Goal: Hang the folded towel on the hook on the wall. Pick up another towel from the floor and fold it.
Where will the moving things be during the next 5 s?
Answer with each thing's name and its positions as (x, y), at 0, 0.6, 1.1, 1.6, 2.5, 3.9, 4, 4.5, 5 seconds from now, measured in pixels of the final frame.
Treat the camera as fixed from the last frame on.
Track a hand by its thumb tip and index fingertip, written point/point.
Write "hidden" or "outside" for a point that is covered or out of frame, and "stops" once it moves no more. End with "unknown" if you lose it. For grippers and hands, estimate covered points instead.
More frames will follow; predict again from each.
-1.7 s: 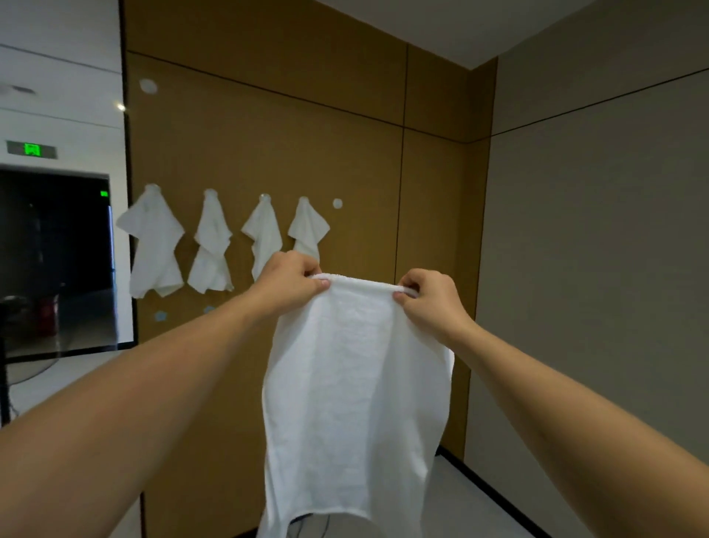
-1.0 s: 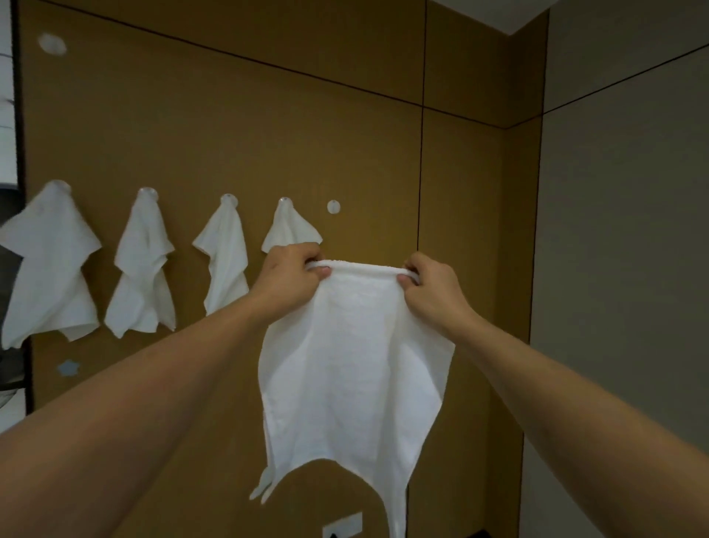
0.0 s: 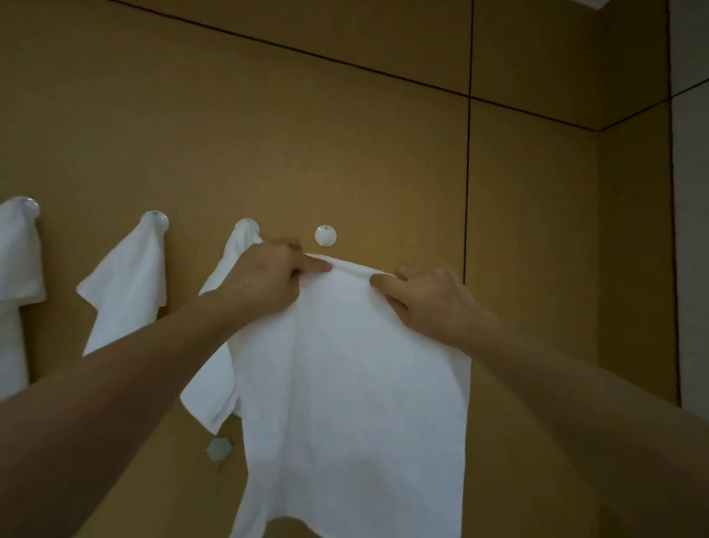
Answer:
white towel: (354, 397) (331, 311) (332, 320) (328, 328) (296, 310) hidden hidden hidden hidden
left hand: (292, 263)/(332, 259) (299, 239)/(312, 228) (315, 243)/(315, 249) (314, 271)/(318, 276) (369, 347)/(379, 328) unknown
right hand: (392, 293)/(383, 281) (343, 234)/(335, 230) (336, 245)/(338, 254) (339, 287)/(336, 293) (409, 385)/(417, 357) unknown

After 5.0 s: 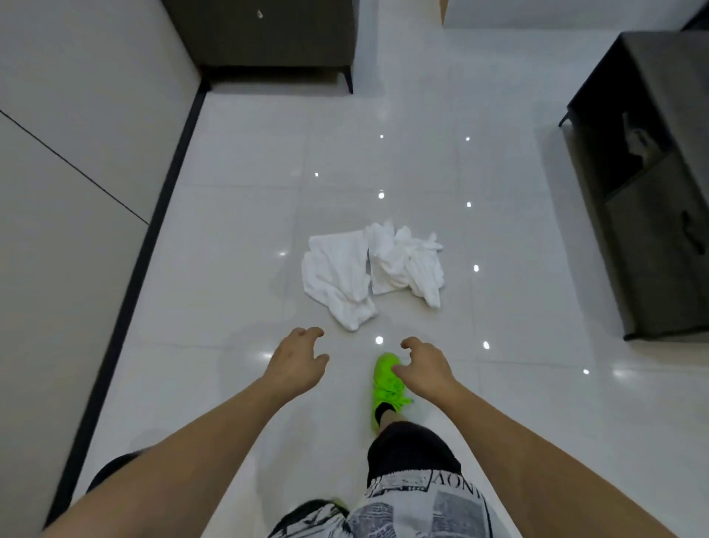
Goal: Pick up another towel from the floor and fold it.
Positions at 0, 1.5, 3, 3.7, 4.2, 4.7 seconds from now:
white towel: (338, 277) (338, 272) outside outside outside outside
left hand: (326, 354)/(319, 331) (333, 306)/(332, 307) outside unknown
right hand: (394, 368)/(402, 345) (364, 313)/(367, 314) outside outside unknown

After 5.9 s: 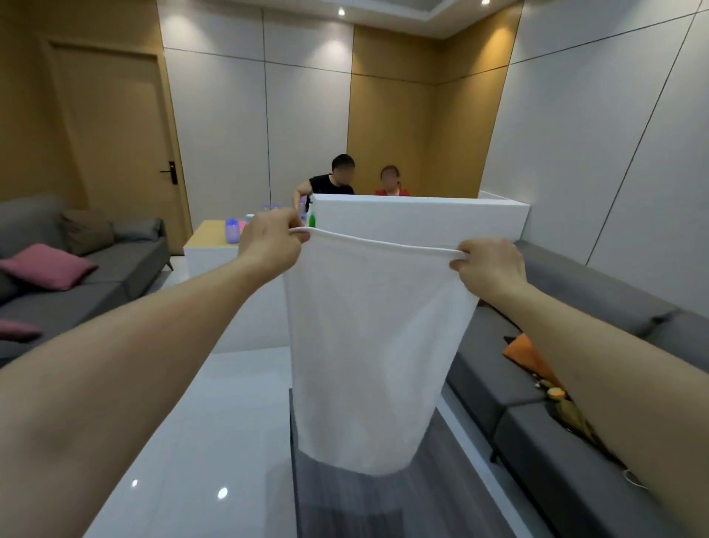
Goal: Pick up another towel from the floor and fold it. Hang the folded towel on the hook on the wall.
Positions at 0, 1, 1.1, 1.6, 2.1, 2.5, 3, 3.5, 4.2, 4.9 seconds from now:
white towel: (368, 349) outside outside outside outside outside outside outside hidden hidden
left hand: (304, 232)/(300, 232) outside outside outside outside outside outside outside unknown
right hand: (456, 258)/(458, 261) outside outside outside outside outside outside outside unknown

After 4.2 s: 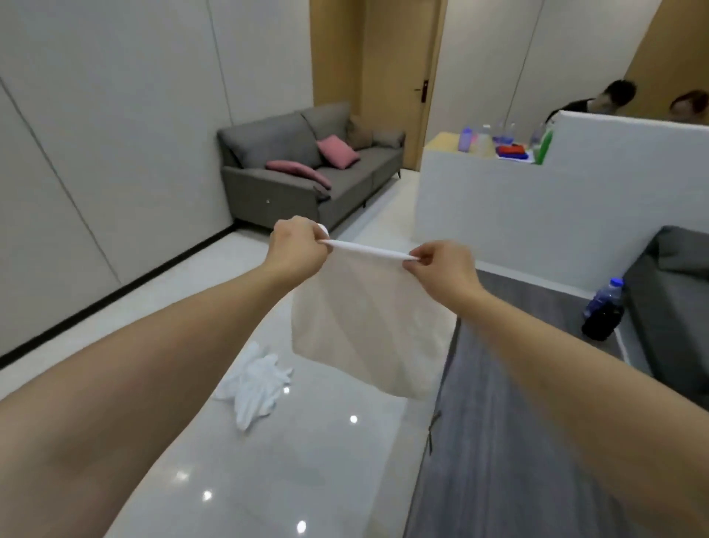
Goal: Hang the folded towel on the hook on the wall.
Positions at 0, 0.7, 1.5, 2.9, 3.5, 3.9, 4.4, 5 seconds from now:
white towel: (371, 316) outside hidden hidden hidden hidden hidden hidden
left hand: (320, 245)/(328, 253) outside unknown
right hand: (406, 260)/(408, 258) outside unknown

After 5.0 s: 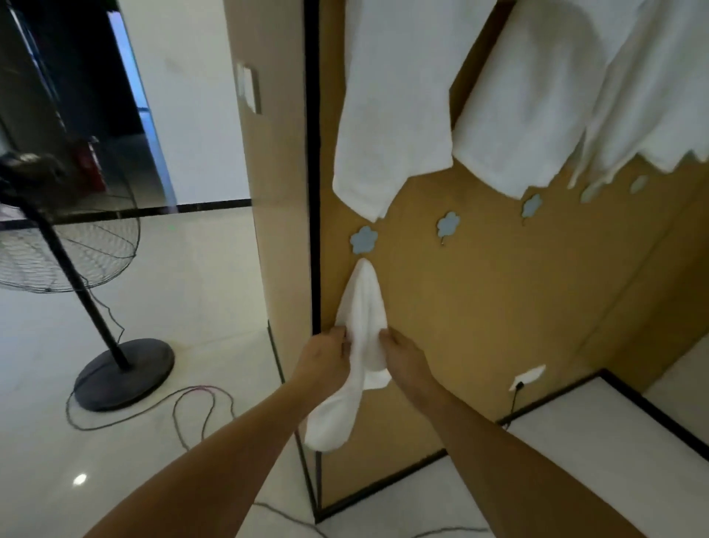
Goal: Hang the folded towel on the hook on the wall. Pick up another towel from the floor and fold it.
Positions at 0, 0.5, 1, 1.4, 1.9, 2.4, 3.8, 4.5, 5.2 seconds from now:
left hand: (348, 338)/(346, 345) (495, 406)/(497, 387) unknown
right hand: (384, 328)/(380, 328) (541, 452)/(556, 417) unknown

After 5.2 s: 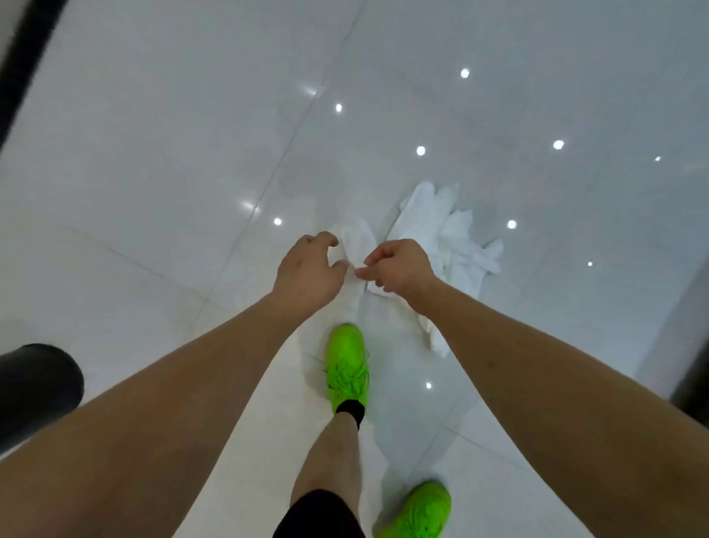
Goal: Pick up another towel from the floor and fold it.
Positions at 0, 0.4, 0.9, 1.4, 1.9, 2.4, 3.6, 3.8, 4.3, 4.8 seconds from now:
white towel: (354, 261) outside hidden hidden hidden hidden hidden hidden hidden outside

